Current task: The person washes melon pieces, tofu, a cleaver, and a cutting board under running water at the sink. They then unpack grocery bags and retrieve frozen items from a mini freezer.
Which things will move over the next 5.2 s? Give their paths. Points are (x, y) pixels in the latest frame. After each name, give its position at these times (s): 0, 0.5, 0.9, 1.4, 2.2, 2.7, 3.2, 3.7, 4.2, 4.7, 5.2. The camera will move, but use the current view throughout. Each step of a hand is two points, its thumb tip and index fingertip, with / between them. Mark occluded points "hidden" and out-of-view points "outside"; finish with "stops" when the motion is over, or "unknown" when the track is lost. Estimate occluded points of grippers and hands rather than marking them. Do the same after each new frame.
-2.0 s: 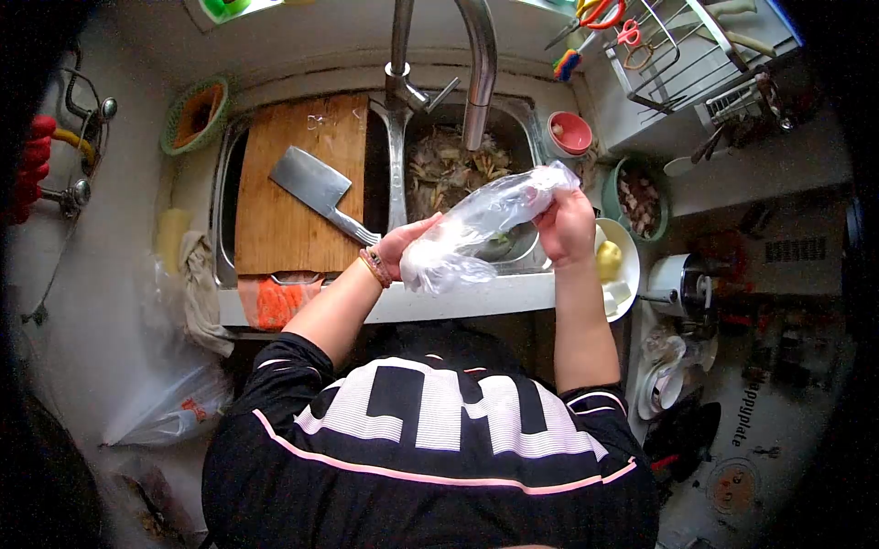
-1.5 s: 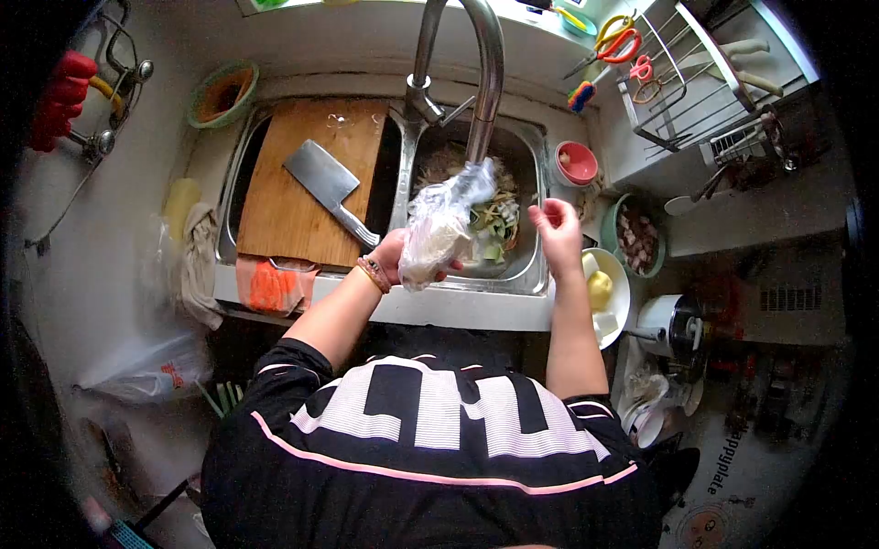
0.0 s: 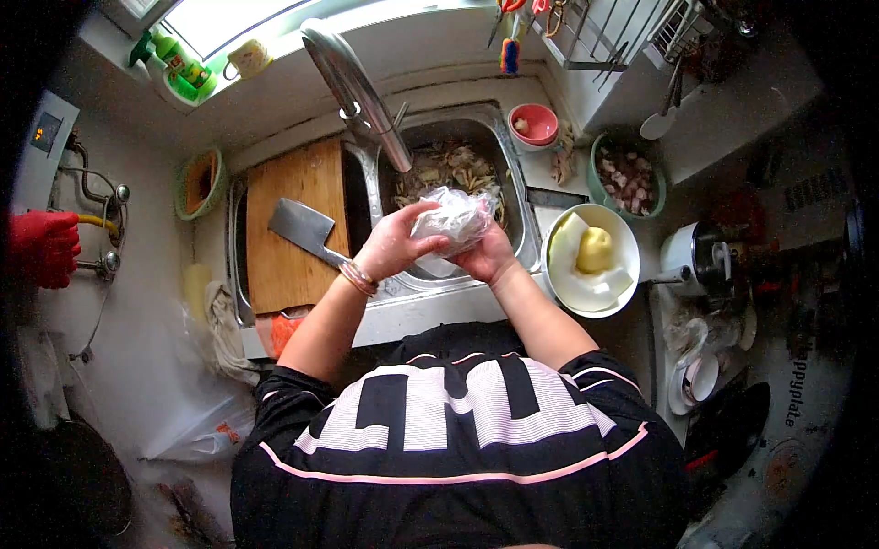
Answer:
clear plastic bag: (452, 220) (412, 202) (322, 196) (279, 253) stops
white tofu block: (455, 226) (457, 220) (472, 217) (444, 211) (415, 199) (420, 200) (423, 195) (409, 183) (414, 191) (419, 201) (418, 190)
left hand: (441, 235)/(440, 210) (368, 176)/(378, 178) (228, 187)/(238, 176) (258, 255)/(235, 256) (409, 196)/(422, 184) (418, 189)/(443, 189) (420, 180)/(444, 180) (403, 172)/(429, 163) (398, 179)/(418, 171) (388, 169)/(414, 173) (400, 180)/(423, 176)
right hand: (484, 199)/(444, 199) (492, 211)/(453, 208) (507, 205)/(465, 203) (472, 187)/(444, 193) (404, 138)/(399, 107) (413, 180)/(418, 169) (409, 172)/(421, 162) (396, 194)/(416, 170) (398, 200)/(413, 171) (429, 179)/(412, 179) (405, 183)/(433, 167)

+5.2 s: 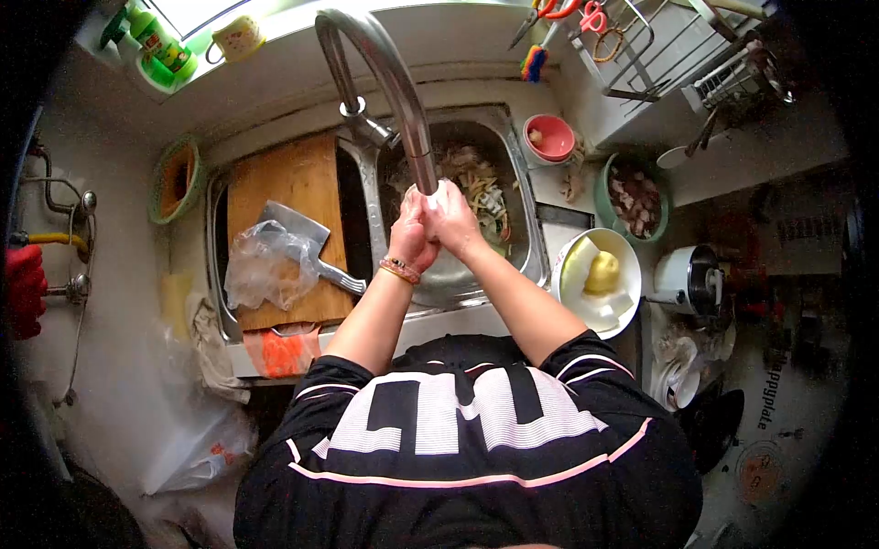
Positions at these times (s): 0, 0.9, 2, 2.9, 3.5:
white tofu block: (431, 206) (436, 233) (439, 205) (490, 224) (618, 267)
left hand: (411, 193)/(437, 189) (424, 195)/(450, 192) (432, 196)/(448, 199) (447, 190)/(461, 198) (405, 101)/(409, 108)
right hand: (421, 200)/(447, 180) (410, 195)/(426, 175) (429, 213)/(442, 196) (484, 241)/(505, 202) (604, 285)/(636, 239)

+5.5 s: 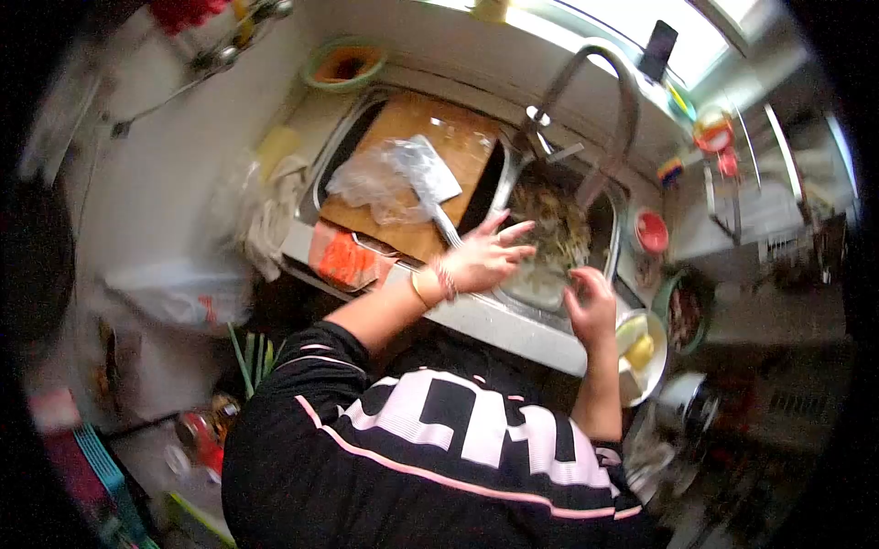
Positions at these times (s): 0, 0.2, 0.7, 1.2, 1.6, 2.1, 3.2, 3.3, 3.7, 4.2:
left hand: (521, 277)/(522, 263) (504, 325)/(499, 307) (430, 489)/(419, 485) outside outside outside outside outside outside outside
right hand: (577, 291)/(582, 279) (560, 326)/(562, 314) (467, 457)/(455, 454) outside outside outside outside outside outside (192, 543)/(188, 541)

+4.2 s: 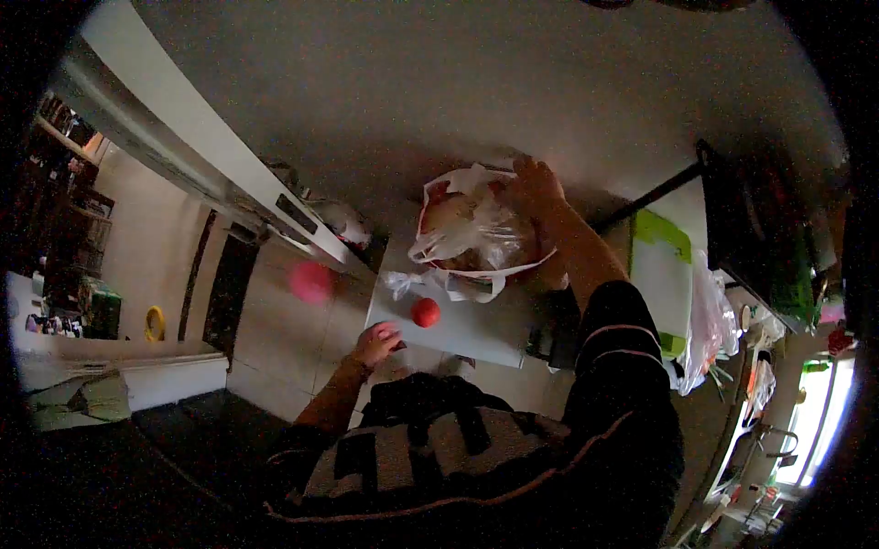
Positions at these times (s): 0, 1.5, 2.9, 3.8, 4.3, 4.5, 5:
red and white tote bag: (483, 229) (497, 232) (711, 322) (701, 323) (707, 346) stops
small crumpled plastic wrap: (401, 284) (401, 284) (401, 284) (401, 284) (433, 282) (434, 291) (436, 282)
left hand: (400, 339)/(398, 325) (477, 271)/(475, 246) (643, 350)/(653, 295) (430, 319)/(413, 284) (426, 328)/(441, 288) (426, 330)/(437, 298) (437, 324)/(440, 287)
right hand: (517, 187)/(508, 175) (510, 177)/(509, 172) (827, 322)/(836, 305) (783, 361)/(792, 346) (725, 458)/(731, 453) (655, 447)/(657, 441) (562, 254)/(575, 255)

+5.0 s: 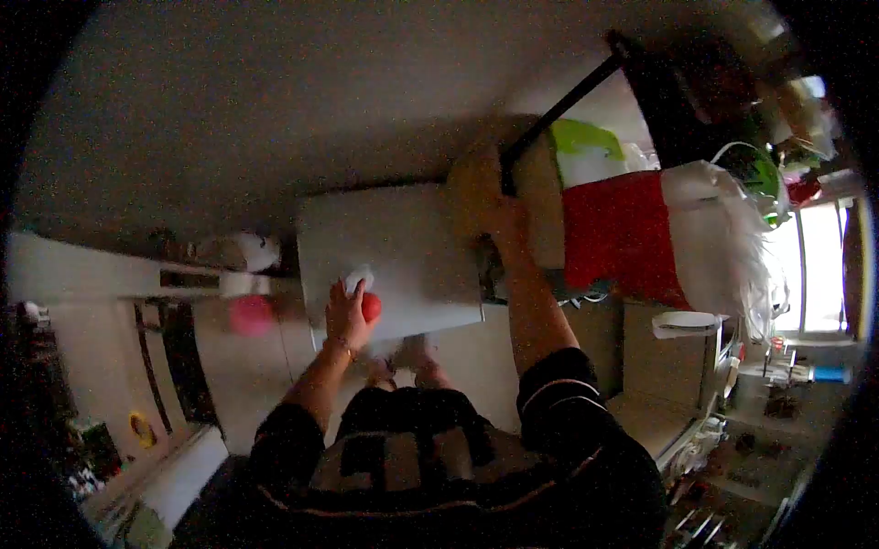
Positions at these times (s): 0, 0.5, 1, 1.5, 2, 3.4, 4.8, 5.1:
red tomato: (368, 306) (377, 318) (377, 318) (377, 318) (377, 318) (369, 306) (306, 387) (307, 382)
small crumpled plastic wrap: (357, 279) (350, 303) hidden hidden hidden (361, 279) (300, 371) (304, 361)
clear bag of yellow food: (474, 192) (459, 190) (556, 150) (556, 126) (588, 122) (617, 137) stops
left hand: (379, 317)/(365, 280) (452, 270)/(421, 217) (557, 217)/(534, 139) (562, 186)/(546, 115) (582, 167)/(586, 111) (374, 327)/(371, 288) (327, 398)/(306, 375) (327, 395)/(306, 366)
right hand: (478, 198)/(493, 193) (505, 190)/(503, 209) (599, 164)/(582, 168) (589, 127)/(628, 107) (602, 111)/(633, 98) (436, 352)/(434, 348) (428, 312)/(415, 317) (430, 314)/(422, 316)

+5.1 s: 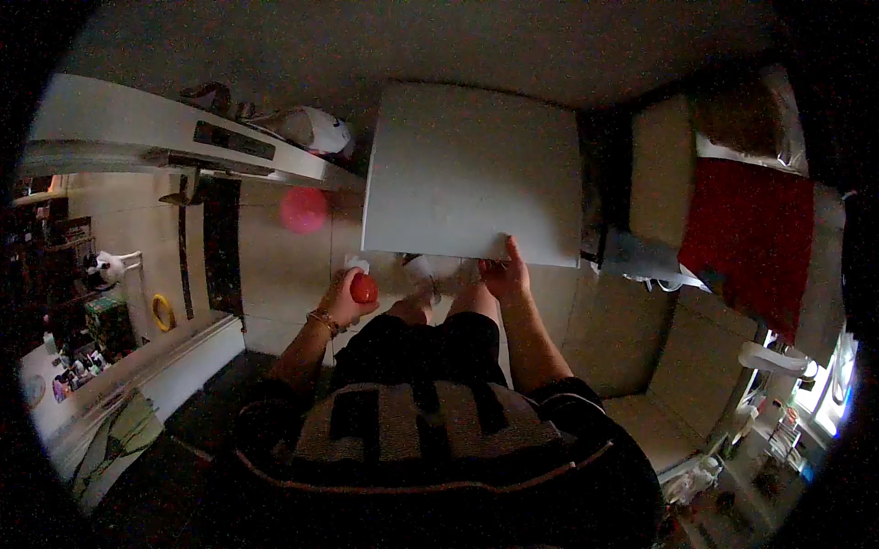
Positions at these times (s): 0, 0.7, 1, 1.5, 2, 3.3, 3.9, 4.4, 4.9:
red tomato: (363, 288) (394, 297) hidden hidden hidden (655, 374) (585, 422) (521, 440) (459, 442)
orange cloth: hidden hidden (775, 288) (775, 288) (775, 288) (810, 319) (723, 387) (564, 248) (578, 185)
left hand: (375, 307)/(359, 271) (394, 272)/(393, 274) (497, 270)/(487, 267) (594, 293)/(583, 291) (656, 275)/(647, 275) (640, 371)/(633, 375) (574, 405)/(569, 409) (526, 428)/(518, 429) (447, 442)/(458, 435)
right hand: (508, 247)/(498, 247) (503, 283)/(500, 283) (568, 344)/(565, 345) (671, 357)/(667, 357) (757, 326)/(759, 325) (820, 317)/(816, 310) (753, 361)/(745, 359) (582, 246)/(578, 229) (542, 180)/(562, 160)

